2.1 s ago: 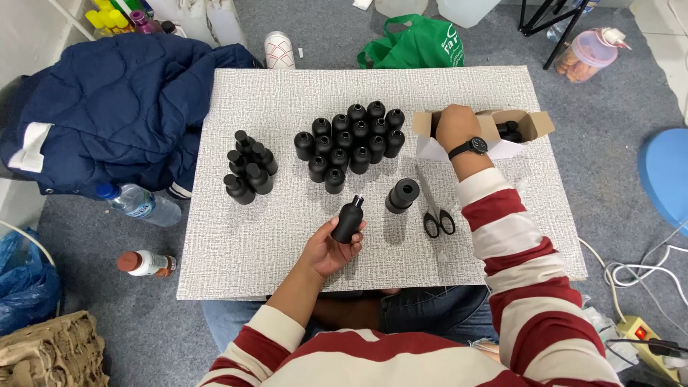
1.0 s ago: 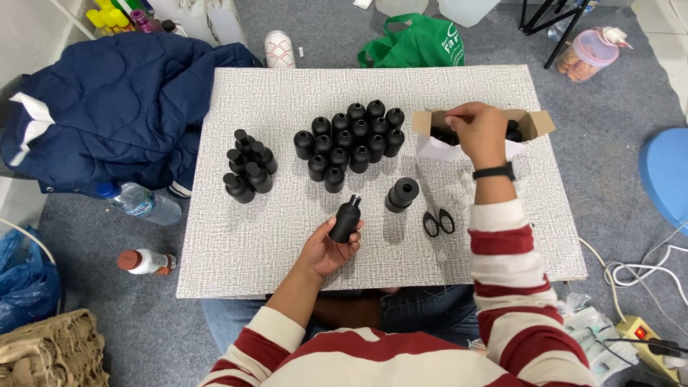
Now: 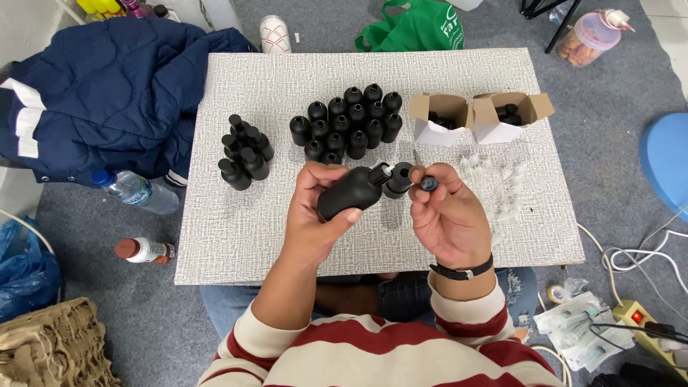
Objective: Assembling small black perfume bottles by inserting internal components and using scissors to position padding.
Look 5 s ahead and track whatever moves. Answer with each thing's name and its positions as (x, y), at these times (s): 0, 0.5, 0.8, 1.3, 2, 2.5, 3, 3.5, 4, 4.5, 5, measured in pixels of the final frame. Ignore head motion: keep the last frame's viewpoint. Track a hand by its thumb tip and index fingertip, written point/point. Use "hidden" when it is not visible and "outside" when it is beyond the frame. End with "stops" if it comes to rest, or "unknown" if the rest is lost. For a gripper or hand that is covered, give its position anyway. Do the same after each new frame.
matte black perfume bottle: (351, 193) (355, 196) (357, 202) (355, 198) (357, 199) (358, 201) (356, 207) (352, 212) (351, 219) (350, 227) (341, 232)
small glossy black spray nozzle: (428, 184) (420, 182) (425, 183) (415, 181) (411, 184) (407, 186) (397, 188) (386, 190) (374, 187) (380, 201) (377, 213)
left hand: (359, 213)/(338, 179) (369, 217)/(344, 181) (374, 222)/(355, 191) (369, 214)/(352, 187) (370, 216)/(358, 190) (371, 214)/(360, 188) (368, 221)/(351, 196) (360, 222)/(347, 201) (346, 213)/(354, 200) (344, 220)/(358, 208) (338, 220)/(351, 219)
right hand: (441, 185)/(431, 167) (429, 189)/(425, 166) (437, 186)/(428, 170) (429, 185)/(417, 168) (424, 182)/(415, 174) (415, 184)/(410, 173) (398, 185)/(397, 176) (389, 188)/(388, 181) (382, 195)/(375, 181) (385, 206)/(382, 189) (379, 213)/(379, 210)

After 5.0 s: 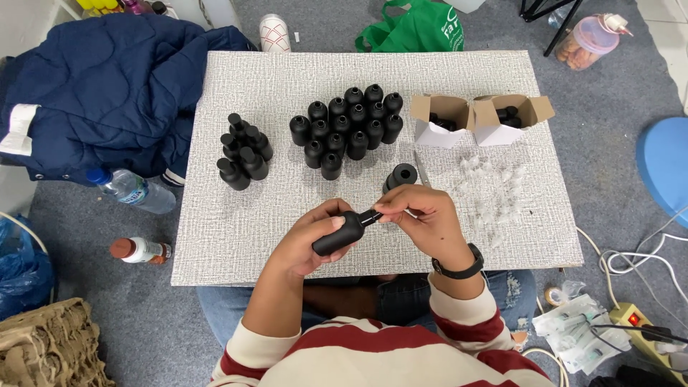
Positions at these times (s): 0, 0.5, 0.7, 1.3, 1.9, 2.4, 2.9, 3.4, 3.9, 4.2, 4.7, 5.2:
matte black perfume bottle: (341, 232) (338, 232) (337, 231) (336, 226) (331, 226) (331, 229) (329, 229) (354, 221) (356, 206) (360, 204) (370, 204) (371, 205)
small glossy black spray nozzle: (377, 213) (374, 214) (373, 212) (370, 201) (362, 202) (361, 208) (358, 207) (371, 192) (352, 182) (348, 181) (332, 200) (332, 203)
left hand: (338, 220)/(351, 219) (336, 220)/(346, 219) (336, 219)/(346, 218) (333, 214)/(343, 212) (328, 213)/(336, 211) (328, 220)/(338, 214) (326, 220)/(339, 215) (353, 224)/(355, 201) (364, 214)/(348, 186) (361, 213)/(348, 184) (346, 209)/(344, 193) (342, 210)/(345, 195)
right hand: (379, 213)/(380, 210) (377, 210)/(377, 213) (375, 211)/(376, 212) (374, 204)/(376, 202) (368, 210)/(365, 207) (367, 216)/(364, 215) (364, 216)/(363, 218) (369, 208)/(374, 186) (365, 215)/(352, 192) (367, 210)/(361, 188) (368, 221)/(374, 189) (373, 215)/(376, 188)

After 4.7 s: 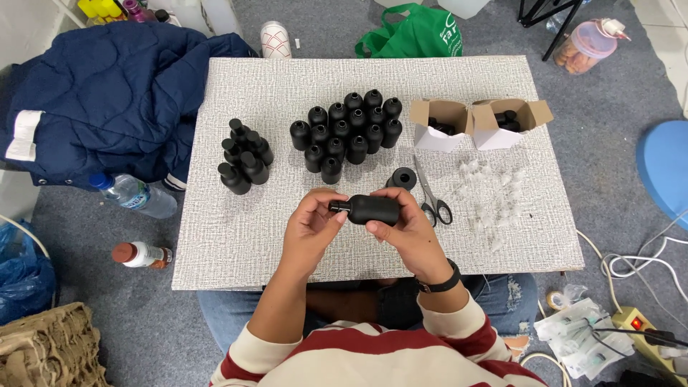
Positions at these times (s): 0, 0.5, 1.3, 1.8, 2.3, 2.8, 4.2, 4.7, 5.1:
right hand: (369, 226)/(375, 194) (374, 220)/(376, 194) (376, 215)/(380, 187) (376, 219)/(381, 184) (378, 214)/(377, 192) (376, 221)/(381, 191) (375, 224)/(377, 196) (382, 219)/(377, 189) (381, 220)/(375, 195)

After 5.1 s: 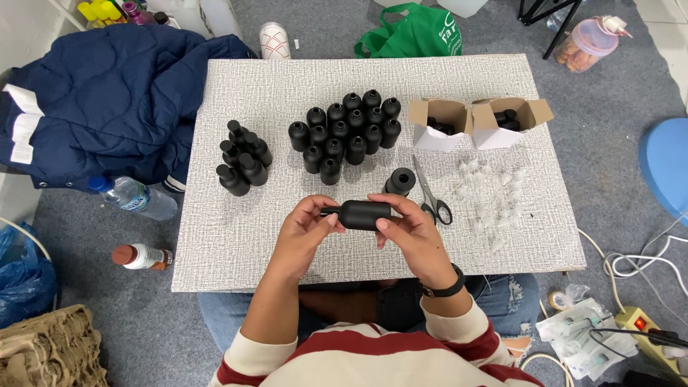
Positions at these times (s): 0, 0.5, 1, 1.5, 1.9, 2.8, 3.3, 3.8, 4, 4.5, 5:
matte black perfume bottle: (362, 215) (361, 216) (358, 215) (356, 216) (353, 218) (353, 216) (351, 218) (347, 217) (347, 215) (341, 218) (340, 240)
small glossy black spray nozzle: (324, 211) (323, 207) (320, 204) (319, 203) (317, 203) (324, 195) (328, 190) (330, 186) (333, 184) (334, 182) (365, 218)
left hand: (334, 216)/(336, 205) (332, 216)/(335, 202) (330, 212)/(333, 195) (330, 208)/(334, 198) (329, 209)/(331, 199) (331, 205)/(331, 200) (341, 215)/(337, 196) (336, 214)/(332, 197) (352, 224)/(335, 194) (336, 209)/(337, 193) (335, 220)/(347, 211)
right hand: (379, 222)/(373, 197) (383, 215)/(372, 202) (373, 226)/(369, 202) (377, 217)/(366, 196) (373, 220)/(362, 203) (360, 235)/(361, 203) (356, 239)/(357, 209) (354, 237)/(355, 206) (351, 238)/(357, 204) (351, 229)/(356, 206) (358, 228)/(353, 213)

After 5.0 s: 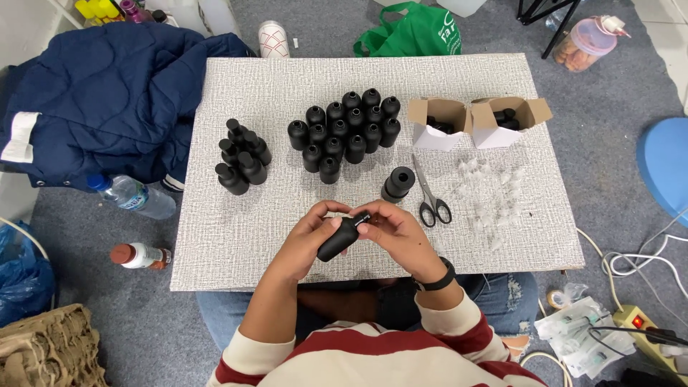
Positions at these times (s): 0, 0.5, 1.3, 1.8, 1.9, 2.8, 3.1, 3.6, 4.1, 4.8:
matte black perfume bottle: (340, 239) (339, 234) (346, 219) (352, 218) (351, 220) (342, 212) (346, 205) stops
small glossy black spray nozzle: (365, 216) (367, 218) (353, 198) (343, 196) (337, 200) (332, 193) hidden hidden hidden hidden
left hand: (335, 219)/(347, 209) (355, 241)/(351, 222) (356, 222)/(349, 202) (354, 213)/(352, 197) (348, 209)/(350, 200) (332, 195)/(343, 196) (354, 201)/(353, 196) (361, 204)/(362, 196) stops
right hand: (358, 227)/(353, 211) (357, 228)/(356, 218) (352, 232)/(358, 207) (344, 241)/(352, 211) (342, 245)/(351, 212) (377, 204)/(377, 192) (495, 124)/(493, 128) (506, 121)/(507, 120) (498, 118)/(499, 112) (498, 119)/(497, 115)

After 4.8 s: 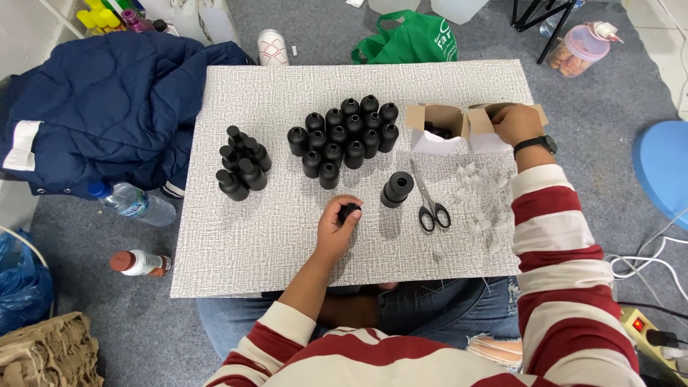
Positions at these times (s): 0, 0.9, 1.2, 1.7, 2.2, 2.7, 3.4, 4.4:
matte black perfume bottle: (348, 214) (350, 213) (349, 215) (348, 215) (348, 215) (348, 216) (341, 227) (337, 278)
black cylindrical bottle cap: hidden hidden hidden (542, 123) (516, 164) (484, 188) (450, 201) (370, 263)
left hand: (360, 212)/(359, 207) (361, 211)/(360, 207) (361, 212)/(360, 208) (359, 214)/(359, 205) (359, 213)/(359, 208) (359, 213)/(359, 207) (352, 223)/(345, 212) (355, 265)/(356, 261)
right hand: (496, 127)/(495, 122) (497, 126)/(497, 117) (499, 119)/(504, 112) (567, 103)/(552, 110) (527, 164)/(519, 148) (503, 189)/(485, 183) (451, 208)/(448, 187) (365, 271)/(361, 259)

